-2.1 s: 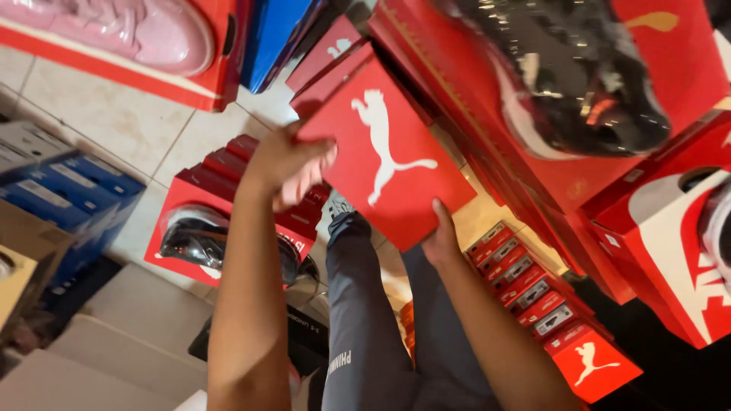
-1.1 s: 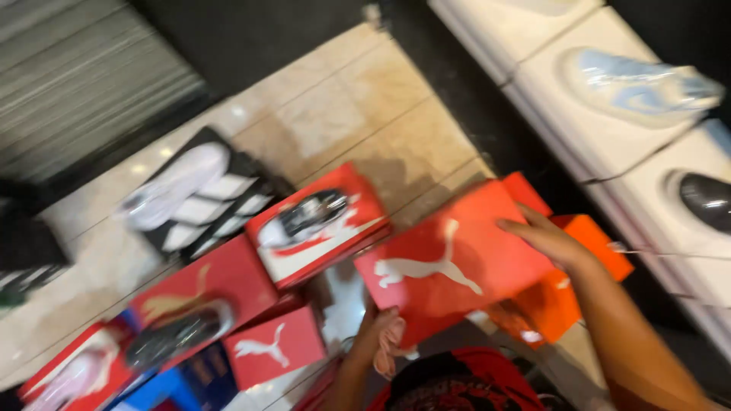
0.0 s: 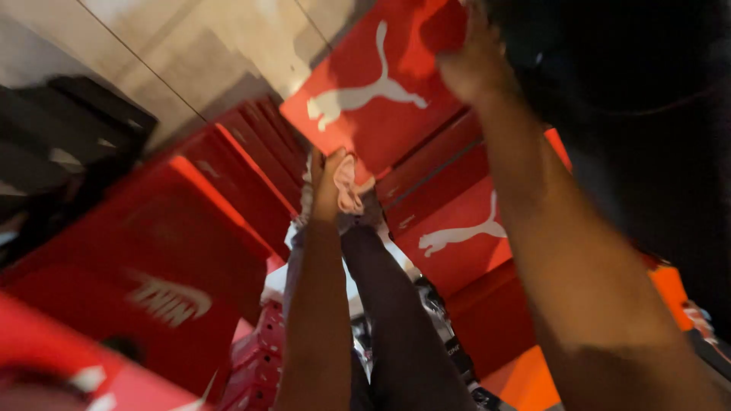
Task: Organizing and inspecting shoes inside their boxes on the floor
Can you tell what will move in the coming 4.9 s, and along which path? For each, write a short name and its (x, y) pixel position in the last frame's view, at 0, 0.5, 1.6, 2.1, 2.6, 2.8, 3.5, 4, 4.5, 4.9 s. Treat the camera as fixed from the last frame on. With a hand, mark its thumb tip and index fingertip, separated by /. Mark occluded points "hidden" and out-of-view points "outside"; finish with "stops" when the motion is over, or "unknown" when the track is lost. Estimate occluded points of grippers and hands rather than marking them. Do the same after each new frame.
red Puma shoe box: (138, 403) (138, 403) (138, 403) (138, 403) (138, 403) (138, 403) (141, 381) (154, 373) (145, 370) (148, 379)
pink cloth: (347, 185) (354, 159) (354, 132) (326, 229) outside outside (134, 403) (61, 395) (97, 379) (104, 376)
left hand: (340, 157)/(335, 144) (352, 129)/(330, 117) (343, 117)/(336, 114) (292, 217)/(306, 204) (250, 378)/(236, 400) outside (175, 385)/(176, 379) (170, 392)/(178, 379) (166, 388)/(174, 380) (164, 394)/(178, 385)
right hand: (436, 60)/(468, 14) (431, 78)/(441, 62) (417, 41)/(422, 51) (336, 152)/(334, 137) outside/(267, 396) outside (163, 408)/outside (61, 409)/(72, 388) (85, 383)/(84, 380) (133, 371)/(116, 378)

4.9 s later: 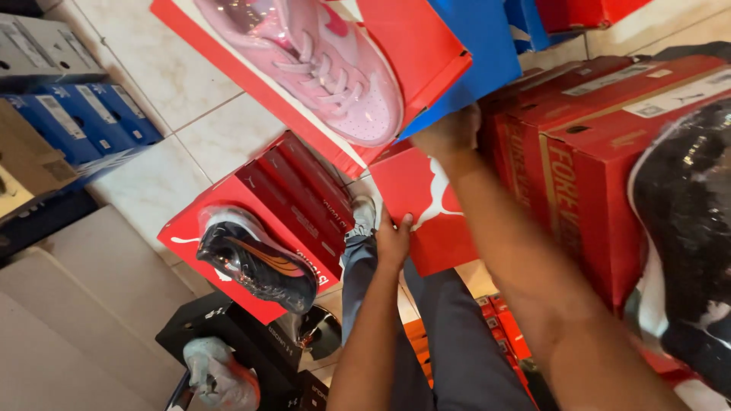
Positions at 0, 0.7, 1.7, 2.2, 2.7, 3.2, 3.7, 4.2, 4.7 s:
pink cloth: (444, 144) (450, 170) (456, 269) (406, 293) (387, 199) (382, 239) (480, 142) (457, 134) (462, 237)
left hand: (409, 213)/(384, 198) (410, 216)/(400, 201) (405, 212)/(399, 200) (409, 294)/(408, 272) (372, 169)/(383, 171) (375, 241)/(388, 241) (416, 201)/(389, 184) (400, 206)/(383, 196) (411, 198)/(387, 186)
right hand: (415, 149)/(414, 127) (417, 203)/(427, 174) (475, 248)/(473, 242) (432, 287)/(399, 284) (429, 229)/(464, 185) (424, 245)/(457, 204) (473, 164)/(472, 150) (461, 165)/(460, 154) (454, 264)/(462, 249)

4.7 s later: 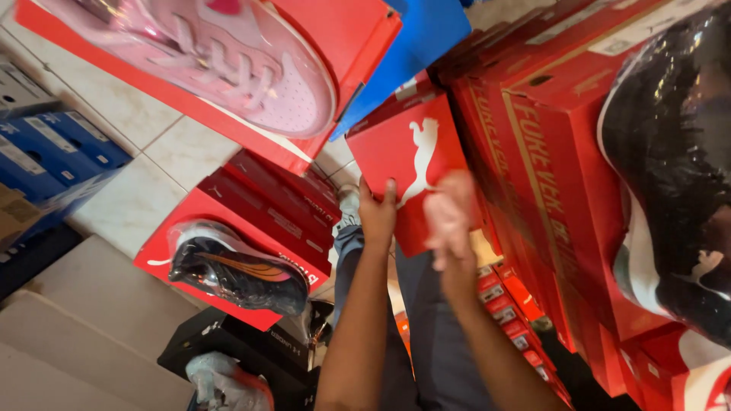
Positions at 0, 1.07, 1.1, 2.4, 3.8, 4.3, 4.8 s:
red Puma shoe box: (413, 171) (391, 203) (390, 203) (411, 179) (402, 180) (415, 193) (459, 358)
pink cloth: (450, 213) (360, 226) (362, 225) (457, 196) (376, 231) (383, 257) (315, 383)
left hand: (391, 182)/(365, 173) (341, 216)/(332, 212) (344, 215)/(335, 211) (471, 232)/(467, 195) (375, 189)/(359, 184) (386, 221)/(377, 205) (298, 326)/(323, 291)
right hand: (445, 243)/(452, 226) (399, 191)/(406, 129) (405, 196)/(418, 129) (475, 266)/(507, 215) (431, 234)/(476, 228) (454, 234)/(447, 224) (495, 366)/(486, 345)

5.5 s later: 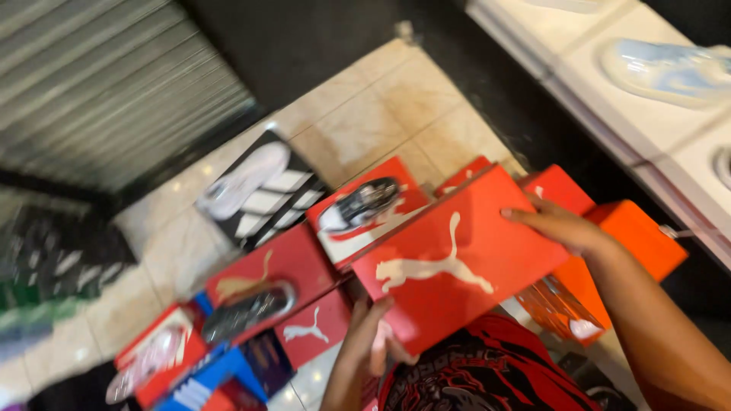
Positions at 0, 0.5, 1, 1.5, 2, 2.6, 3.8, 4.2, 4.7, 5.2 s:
red Puma shoe box: (459, 260) (506, 163) (488, 149) (478, 173) (476, 182) (476, 186) hidden hidden hidden hidden
red Puma shoe box: (312, 331) (312, 331) (312, 331) (312, 331) (312, 331) (312, 331) (312, 331) (312, 331) (321, 328) (331, 330)
pink cloth: (386, 346) (481, 234) (470, 199) (458, 206) (462, 217) (467, 217) (377, 328) (322, 333) (320, 333) (329, 329)
left hand: (387, 303)/(387, 282) (473, 198)/(462, 196) (464, 180)/(458, 176) (458, 187)/(452, 188) (458, 197)/(453, 200) (460, 199)/(452, 206) (361, 337)/(366, 328) (347, 353)/(348, 355) (342, 341)/(337, 350) (343, 342)/(345, 349)
right hand: (510, 215)/(502, 205) (543, 143)/(554, 118) (519, 123)/(523, 115) (500, 140)/(508, 149) (491, 157)/(497, 158) (499, 167)/(504, 162) (383, 324)/(378, 321) (327, 334)/(315, 328) (334, 342)/(318, 339) (304, 355)/(298, 351)

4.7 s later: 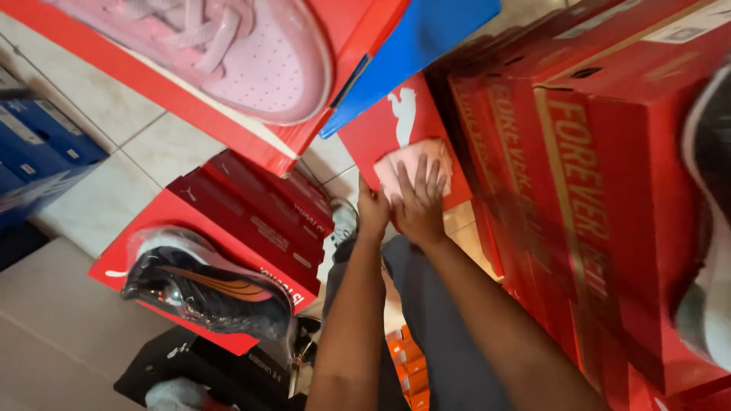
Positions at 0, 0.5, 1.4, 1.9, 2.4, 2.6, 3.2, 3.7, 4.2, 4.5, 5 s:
red Puma shoe box: (405, 148) (405, 176) (404, 166) (403, 171) (403, 179) (404, 172) (411, 169) (411, 166) (398, 171) (402, 173) (408, 165)
pink cloth: (413, 168) (416, 182) (420, 206) (422, 100) (459, 226) (439, 244) (410, 282) (380, 150) (400, 258) (433, 231) (447, 156)
left hand: (383, 189)/(362, 173) (385, 199)/(366, 189) (385, 202)/(372, 181) (382, 200)/(372, 183) (381, 201)/(363, 182) (384, 197)/(363, 181) (399, 253)/(390, 238) (353, 144)/(357, 148) (372, 230)/(382, 229) (408, 202)/(424, 215) (471, 192)/(466, 165)
right hand: (395, 196)/(401, 165) (369, 131)/(375, 114) (398, 222)/(397, 196) (428, 98)/(426, 100) (475, 213)/(462, 208) (448, 228)/(435, 216) (405, 254)/(405, 253) (406, 211)/(433, 157) (399, 210)/(423, 163) (433, 235)/(451, 192) (475, 228)/(478, 196)

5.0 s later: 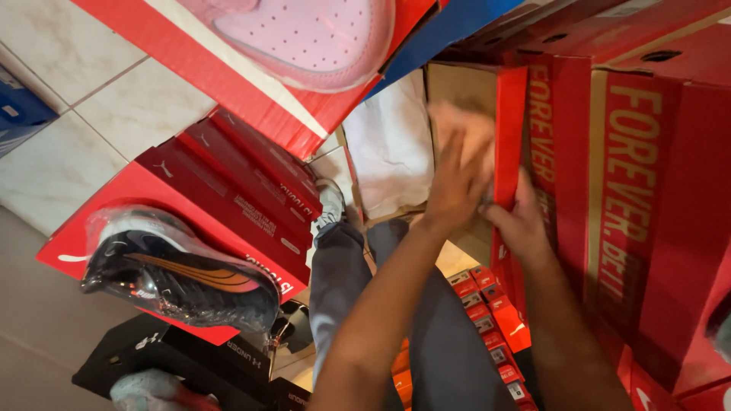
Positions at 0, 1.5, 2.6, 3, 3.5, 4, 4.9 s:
red Puma shoe box: (423, 143) (406, 146) (474, 379) outside outside outside (549, 350)
pink cloth: (463, 135) (382, 209) outside outside outside outside (506, 347)
left hand: (486, 176)/(482, 145) (371, 161)/(363, 166) outside/(380, 336) outside outside outside (521, 332)/(529, 312)
right hand: (486, 214)/(493, 180) (410, 194)/(455, 166) (513, 386)/(483, 364) outside outside outside (576, 368)/(554, 358)

